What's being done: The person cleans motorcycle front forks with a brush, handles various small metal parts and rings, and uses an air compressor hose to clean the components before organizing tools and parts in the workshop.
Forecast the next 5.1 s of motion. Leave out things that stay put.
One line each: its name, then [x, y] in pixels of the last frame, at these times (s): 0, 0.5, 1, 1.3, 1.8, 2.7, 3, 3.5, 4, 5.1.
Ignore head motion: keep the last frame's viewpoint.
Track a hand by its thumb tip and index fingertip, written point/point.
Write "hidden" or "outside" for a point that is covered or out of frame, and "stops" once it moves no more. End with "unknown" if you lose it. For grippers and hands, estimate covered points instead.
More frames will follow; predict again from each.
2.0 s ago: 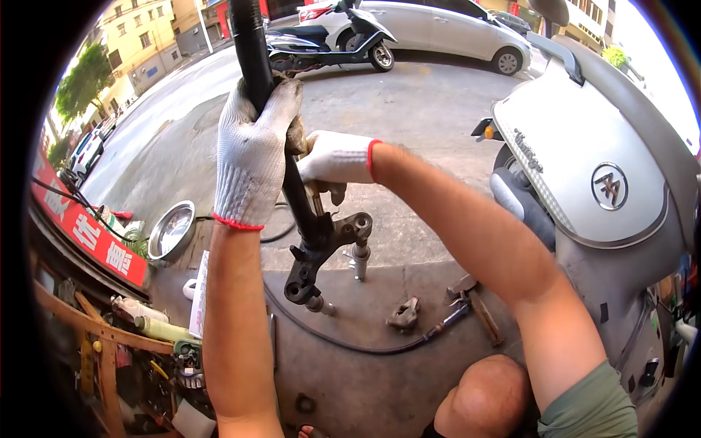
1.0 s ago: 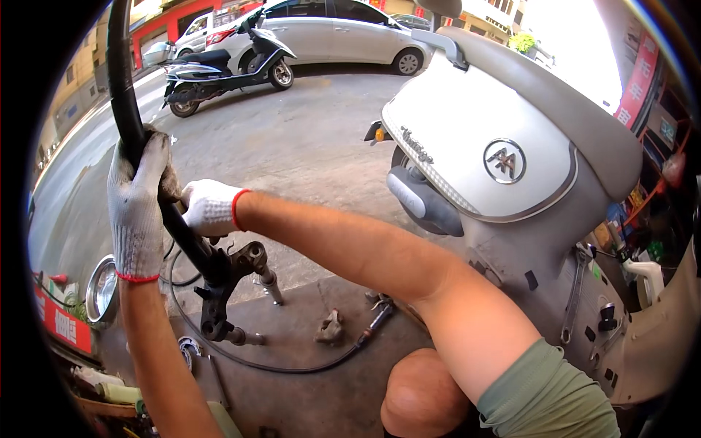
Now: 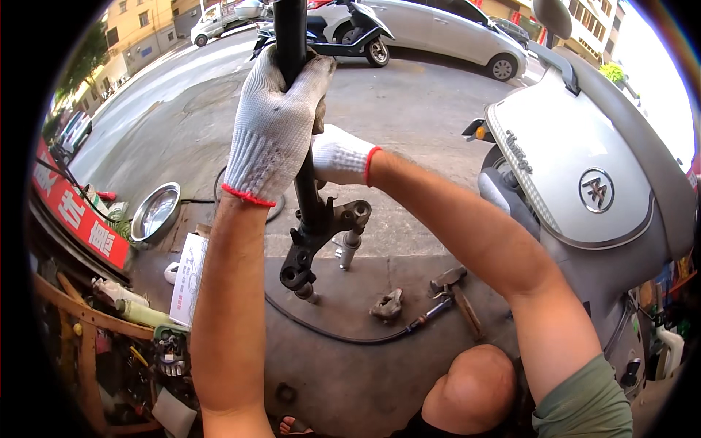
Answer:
black motorcycle front fork: [313, 217] [332, 215] [324, 213] [314, 212] [300, 218] [289, 193] [288, 206] [285, 206] [277, 172] [281, 165]
wooden paintbrush with red tip: [306, 156] [307, 179] [306, 150] [317, 143] [337, 131] [327, 210] [345, 228] [332, 193] [303, 220] [297, 245]
left hand: [328, 61]/[327, 73] [312, 63]/[312, 71] [313, 62]/[313, 74] [325, 60]/[324, 73] [313, 55]/[312, 68] [294, 53]/[293, 59] [291, 54]/[295, 54] [302, 56]/[301, 53] [293, 60]/[294, 57] [302, 63]/[301, 58]
right hand: [290, 167]/[300, 170] [288, 156]/[297, 154] [291, 161]/[301, 163] [286, 160]/[297, 159] [321, 136]/[322, 141] [302, 210]/[297, 205] [328, 231]/[306, 226] [313, 218]/[299, 216] [290, 242]/[281, 239] [264, 253]/[266, 243]

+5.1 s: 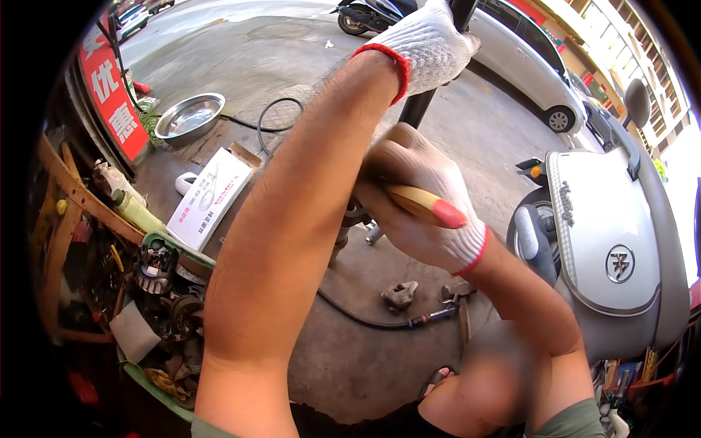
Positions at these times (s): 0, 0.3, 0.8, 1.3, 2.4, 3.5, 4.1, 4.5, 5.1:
black motorcycle front fork: [412, 115] [402, 145] [416, 114] [403, 145] [408, 144] [418, 116] [421, 127] [414, 138] [419, 131]
wooden paintbrush with red tip: [407, 199] [417, 215] [435, 190] [422, 206] [408, 218] [401, 163] [404, 183] [390, 205] [401, 183]
left hand: [488, 43]/[484, 37] [485, 45]/[483, 35] [494, 45]/[493, 38] [493, 43]/[489, 39] [498, 43]/[487, 39] [493, 49]/[480, 36] [498, 63]/[478, 38] [503, 60]/[469, 39] [506, 60]/[490, 46]
right hand: [365, 192]/[370, 183] [377, 209]/[383, 201] [394, 194]/[393, 182] [391, 217]/[390, 208] [378, 214]/[376, 206] [367, 191]/[369, 182] [368, 206]/[365, 197] [358, 216]/[365, 206] [368, 206]/[367, 196]

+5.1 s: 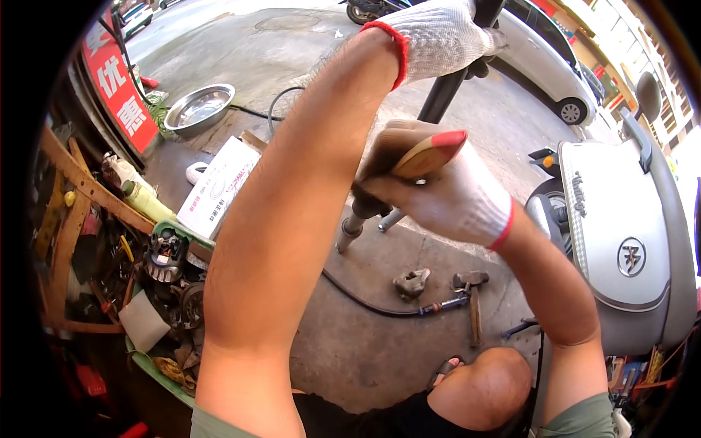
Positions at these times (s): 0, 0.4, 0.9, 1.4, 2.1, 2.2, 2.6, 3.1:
black motorcycle front fork: [432, 112] [438, 97] [427, 118] [427, 112] [423, 149] [423, 149] [425, 150] [412, 156]
wooden paintbrush with red tip: [414, 163] [437, 136] [443, 159] [449, 155] [524, 135] [527, 128] [526, 145] [526, 162]
left hand: [517, 41]/[501, 28] [510, 38]/[503, 35] [513, 31]/[505, 35] [502, 36]/[486, 38] [472, 23]/[460, 31] [472, 23]/[460, 31] [481, 27]/[470, 33] [474, 19]/[466, 26]
right hand: [381, 186]/[380, 177] [390, 166]/[389, 162] [388, 193]/[384, 180] [384, 181]/[383, 172] [470, 131]/[466, 133] [476, 125]/[474, 128] [463, 158]/[462, 147] [486, 156]/[485, 154]

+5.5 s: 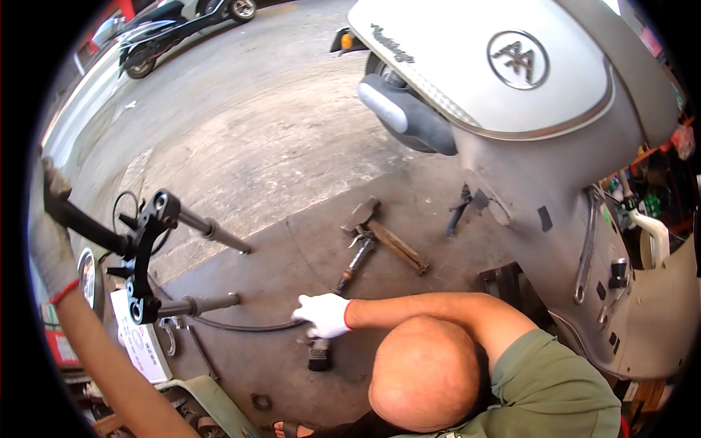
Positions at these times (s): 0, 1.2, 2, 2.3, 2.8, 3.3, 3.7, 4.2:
air blow gun on black hose: [359, 255] [369, 255] [361, 279] [330, 261] [251, 434] [164, 268] [156, 282] [193, 186]
crumpled dirty gray rag: [307, 337] [354, 372] stops
right hand: [314, 330]/[303, 317] [367, 229]/[359, 239] [350, 258]/[350, 259] [322, 241]/[315, 235] outside/[214, 430] [164, 309]/[169, 280] [157, 311]/[163, 287] [178, 222]/[193, 205]

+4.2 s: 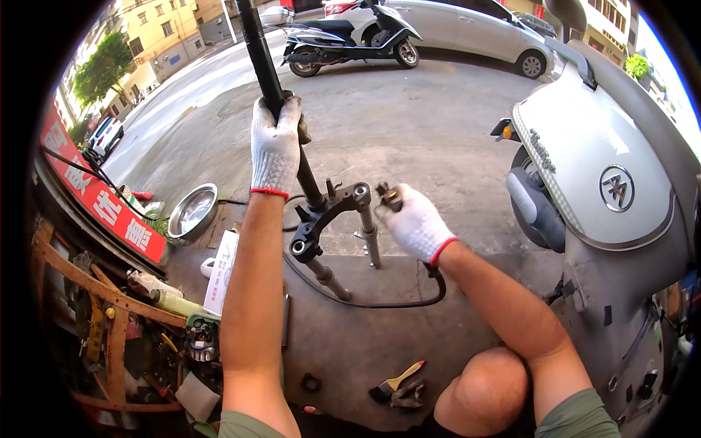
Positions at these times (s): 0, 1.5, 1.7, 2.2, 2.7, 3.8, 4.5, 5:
air blow gun on black hose: [391, 198] [355, 219] [336, 217] [342, 203] [373, 230] [430, 293] [390, 192] [359, 174]
left hand: [294, 99]/[292, 103] [294, 101]/[293, 103] [295, 101]/[293, 102] [305, 106]/[299, 105] [302, 111]/[297, 109] [289, 118]/[289, 113] [306, 131]/[301, 127] [297, 143]/[308, 141]
right hand: [372, 216]/[382, 211] [339, 241]/[342, 233] [324, 237]/[336, 225] [331, 220]/[333, 212] [364, 249]/[357, 236] [428, 298]/[410, 307] [378, 211]/[386, 199] [355, 190]/[370, 186]

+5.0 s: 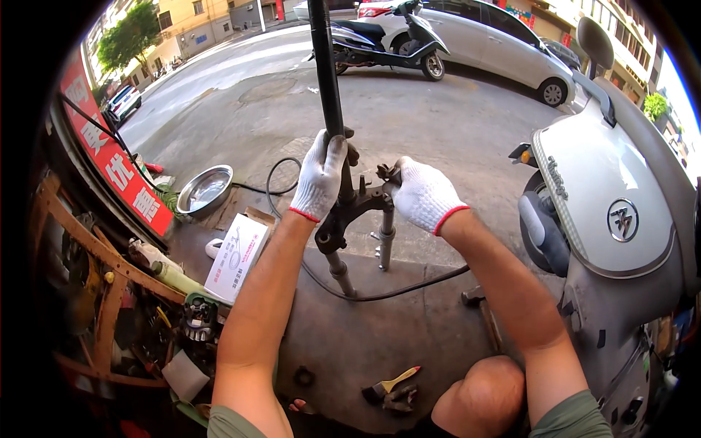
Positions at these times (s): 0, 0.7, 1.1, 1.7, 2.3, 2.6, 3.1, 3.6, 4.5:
air blow gun on black hose: [392, 176] [401, 89] [397, 65] [422, 79] [426, 190] [366, 206] [432, 260] [494, 302] [499, 301]
left hand: [340, 137]/[349, 137] [342, 134]/[348, 129] [338, 65]/[339, 61] outside [348, 150]/[341, 132] [345, 158]/[344, 145] [348, 159]/[351, 148] [340, 156]/[340, 147] [342, 159]/[349, 149]
right hand: [387, 190]/[400, 189] [368, 105]/[380, 99] [372, 75]/[382, 64] [404, 98]/[407, 110] [412, 205]/[422, 198] [357, 228]/[364, 211] [421, 268]/[415, 263] [496, 290]/[494, 290] [510, 286]/[506, 287]

